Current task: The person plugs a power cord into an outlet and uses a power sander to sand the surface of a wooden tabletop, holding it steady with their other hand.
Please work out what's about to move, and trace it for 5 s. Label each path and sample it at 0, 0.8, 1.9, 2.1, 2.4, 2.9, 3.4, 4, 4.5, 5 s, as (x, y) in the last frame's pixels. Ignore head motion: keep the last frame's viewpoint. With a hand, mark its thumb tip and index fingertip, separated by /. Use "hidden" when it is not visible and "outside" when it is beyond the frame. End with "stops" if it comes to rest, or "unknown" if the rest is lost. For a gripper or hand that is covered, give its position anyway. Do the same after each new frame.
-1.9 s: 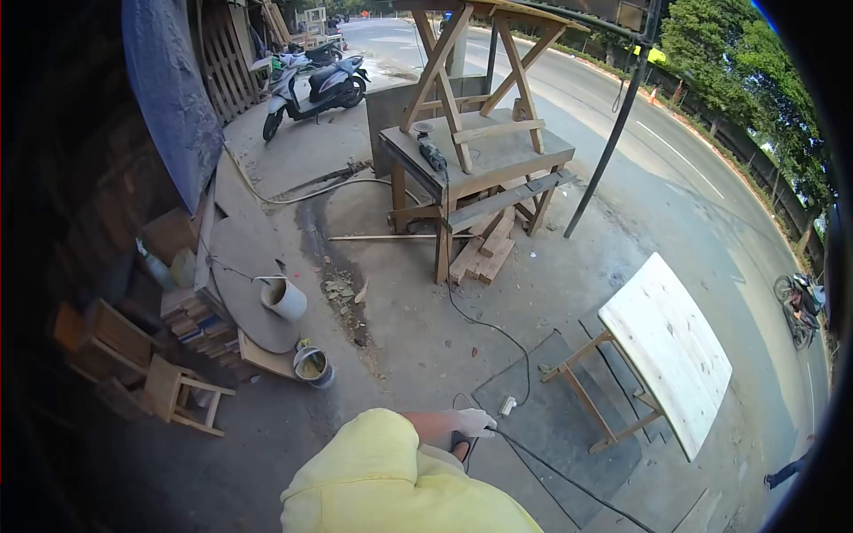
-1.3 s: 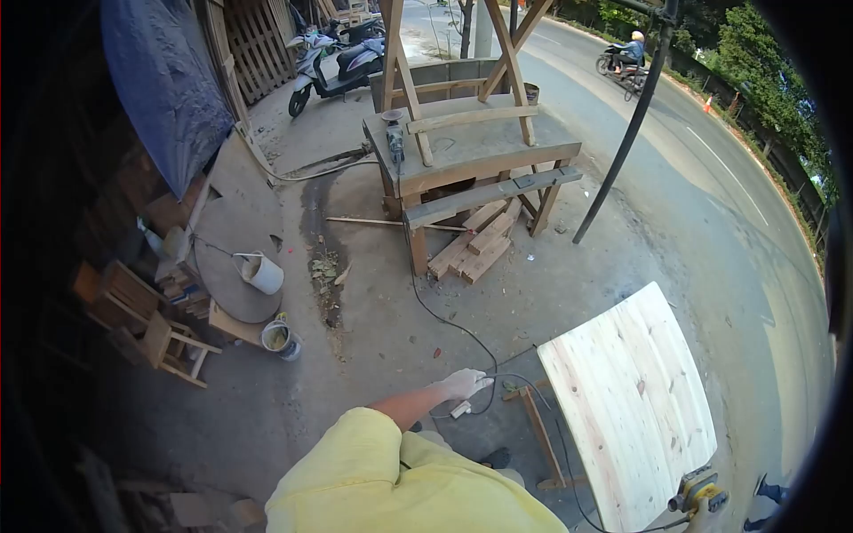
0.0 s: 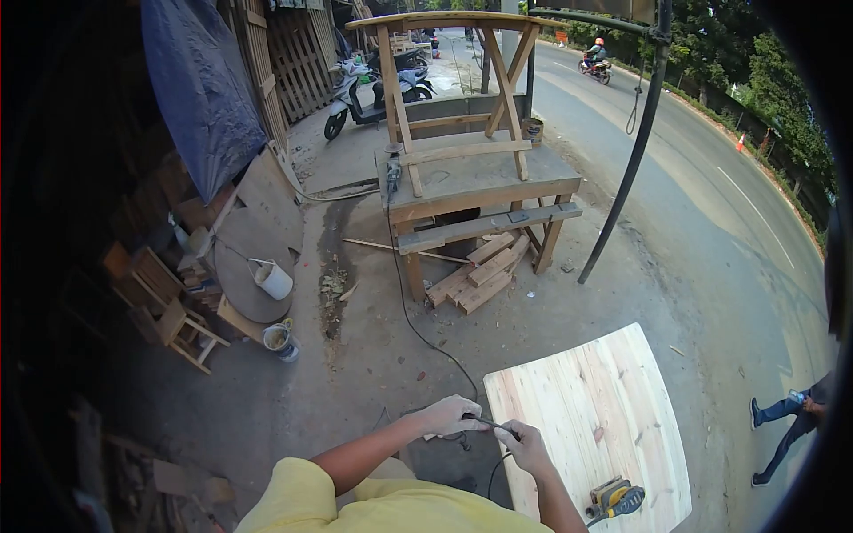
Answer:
black sander power cord: (490, 424) (536, 388) (553, 435) (550, 441) (550, 444) (560, 424) stops
left hand: (485, 428)/(470, 425) (420, 413)/(414, 407) (386, 411)/(374, 408) (381, 417)/(367, 416) (376, 420)/(367, 417) (382, 425)/(375, 421) (389, 420)/(383, 414) (390, 427)/(384, 422) (397, 427)/(392, 421) (395, 429)/(391, 424)
right hand: (495, 432)/(498, 437) (617, 405)/(607, 418) (658, 442)/(650, 453) (640, 440)/(638, 453) (628, 443)/(629, 446) (561, 449)/(580, 433) (549, 473)/(568, 459) (536, 484)/(553, 471) (523, 489)/(543, 476) (517, 491)/(538, 476)

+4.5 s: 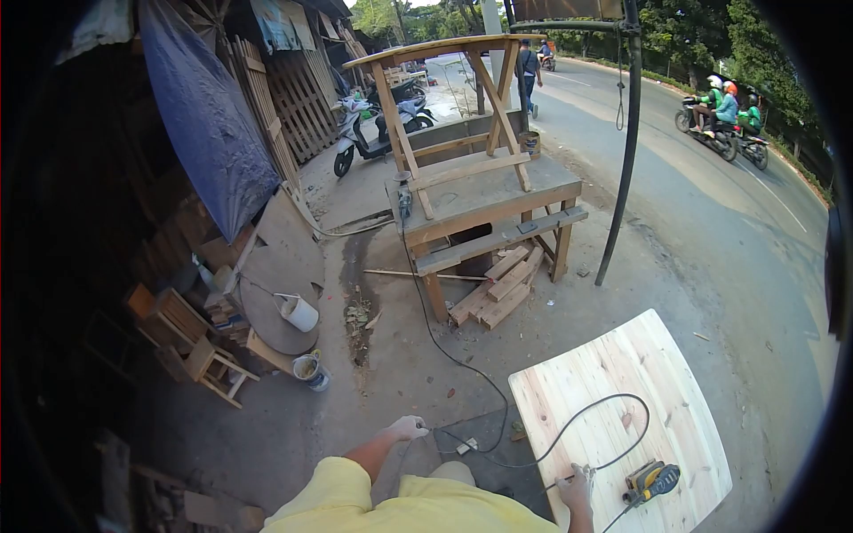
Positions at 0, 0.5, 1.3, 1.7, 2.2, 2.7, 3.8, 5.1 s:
black sander power cord: (586, 406) (586, 408) (586, 406) (586, 406) (586, 407) (585, 407) (553, 381) (377, 408)
left hand: (428, 433)/(424, 429) (427, 436)/(423, 432) (426, 440)/(423, 435) (425, 441)/(423, 436) (421, 445)/(422, 435) (419, 444)/(416, 437) (365, 352)/(358, 348) (246, 314)/(226, 309)

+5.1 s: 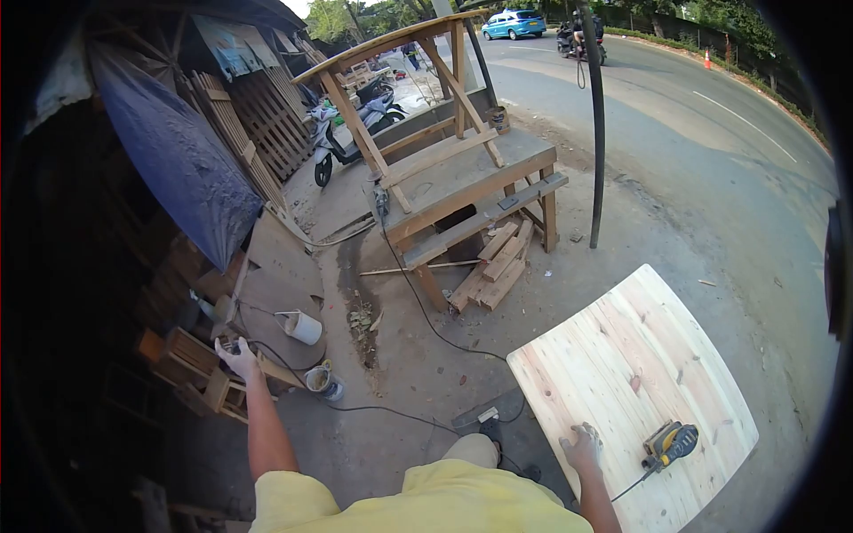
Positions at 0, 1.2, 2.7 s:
black sander power cord: (380, 408) (528, 429) (500, 393)
left hand: (240, 338)/(221, 337) (461, 393)/(462, 398) (495, 352)/(495, 354)
right hand: (560, 443)/(573, 430) (553, 336)/(570, 322) (552, 329)/(570, 321)

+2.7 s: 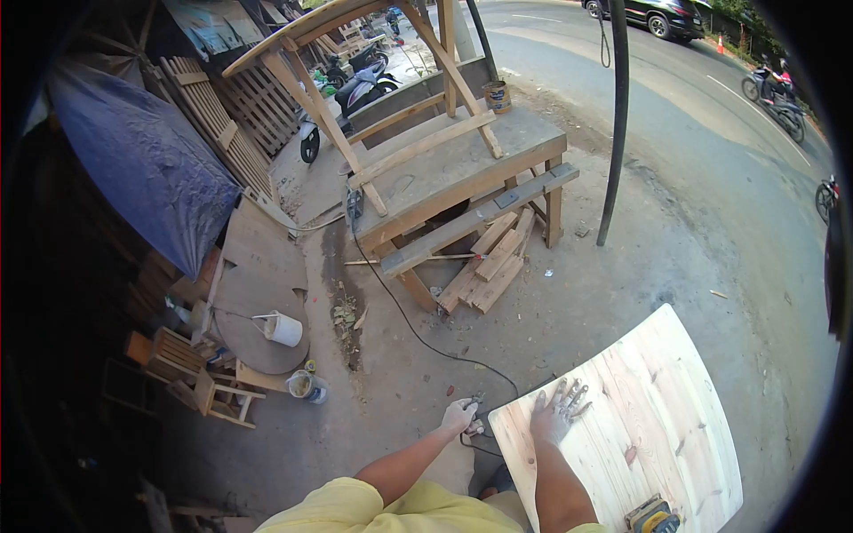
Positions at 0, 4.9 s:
black sander power cord: (480, 449) outside
left hand: (476, 403)/(478, 402) (454, 424)/(447, 429)

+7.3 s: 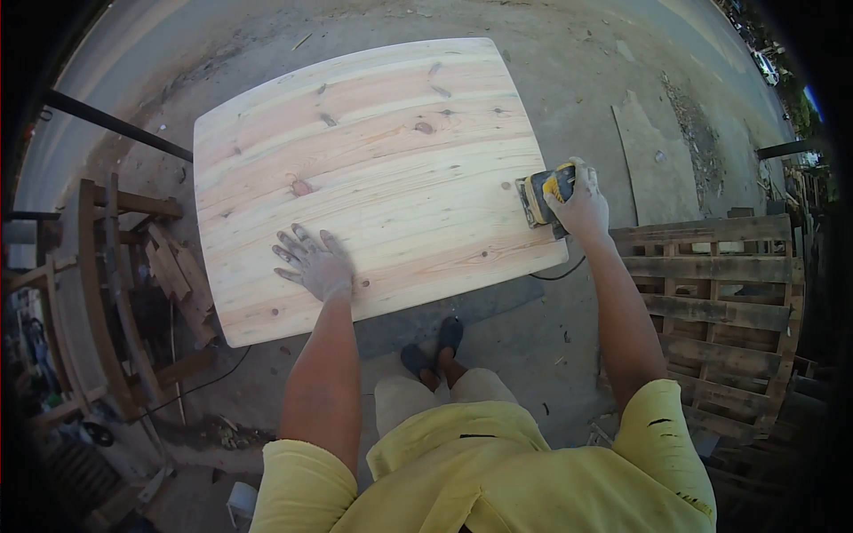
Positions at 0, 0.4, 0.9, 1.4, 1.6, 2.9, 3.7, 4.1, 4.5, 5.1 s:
yellow and black power sander: (546, 196) (566, 224) (547, 142) (573, 172) (546, 105) (590, 227) (572, 237) (547, 204) (555, 223) (512, 117)
right hand: (551, 195)/(572, 160) (570, 228)/(594, 190) (551, 145)/(551, 104) (580, 185)/(577, 145) (549, 111)/(554, 76) (595, 244)/(597, 205) (580, 215)/(569, 213) (560, 191)/(550, 195) (567, 212)/(554, 213) (524, 108)/(512, 108)

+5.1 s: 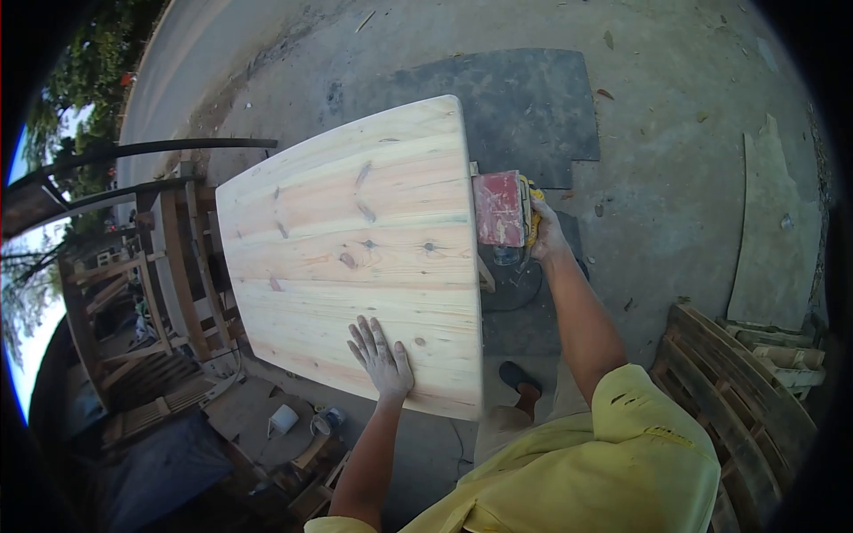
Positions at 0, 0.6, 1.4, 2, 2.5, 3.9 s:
yellow and black power sander: (507, 211) (510, 172) (500, 241) (423, 151) (438, 175) (488, 105)
left hand: (398, 343)/(371, 318) (397, 343)/(372, 317) (398, 342)/(371, 317) (395, 309)/(366, 286) (395, 252)/(362, 228) (396, 250)/(363, 226)
right hand: (530, 196)/(514, 192) (521, 169)/(536, 144) (505, 254)/(536, 200) (446, 165)/(412, 113) (451, 185)/(439, 118) (495, 90)/(525, 71)

